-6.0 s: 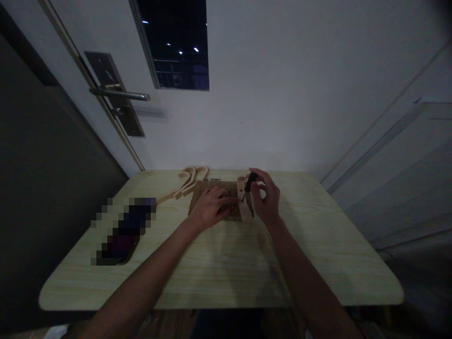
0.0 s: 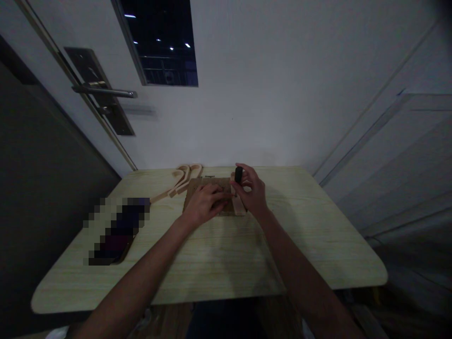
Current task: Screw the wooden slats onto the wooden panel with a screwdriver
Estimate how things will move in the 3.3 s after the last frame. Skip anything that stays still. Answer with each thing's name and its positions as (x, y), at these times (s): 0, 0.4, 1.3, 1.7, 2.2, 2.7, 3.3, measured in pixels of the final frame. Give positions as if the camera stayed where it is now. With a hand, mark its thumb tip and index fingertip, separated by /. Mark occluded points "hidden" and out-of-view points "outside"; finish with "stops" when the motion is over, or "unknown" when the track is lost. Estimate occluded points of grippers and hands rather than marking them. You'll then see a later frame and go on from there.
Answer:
black-handled screwdriver: (238, 177) (244, 170) (226, 163) (225, 165) (222, 164) (229, 165) (230, 165)
curved light wooden slat: (194, 175) (194, 175) (194, 173) (194, 171) (198, 166) (208, 181) (214, 190)
left hand: (225, 203)/(231, 197) (227, 201)/(228, 197) (201, 174)/(191, 175) (201, 172)/(195, 175) (199, 166)/(193, 167) (207, 182)/(208, 176) (209, 175)/(206, 173)
right hand: (231, 182)/(236, 165) (237, 174)/(243, 160) (223, 160)/(224, 161) (224, 160)/(224, 161) (222, 158)/(222, 160) (232, 158)/(230, 159) (234, 158)/(231, 157)

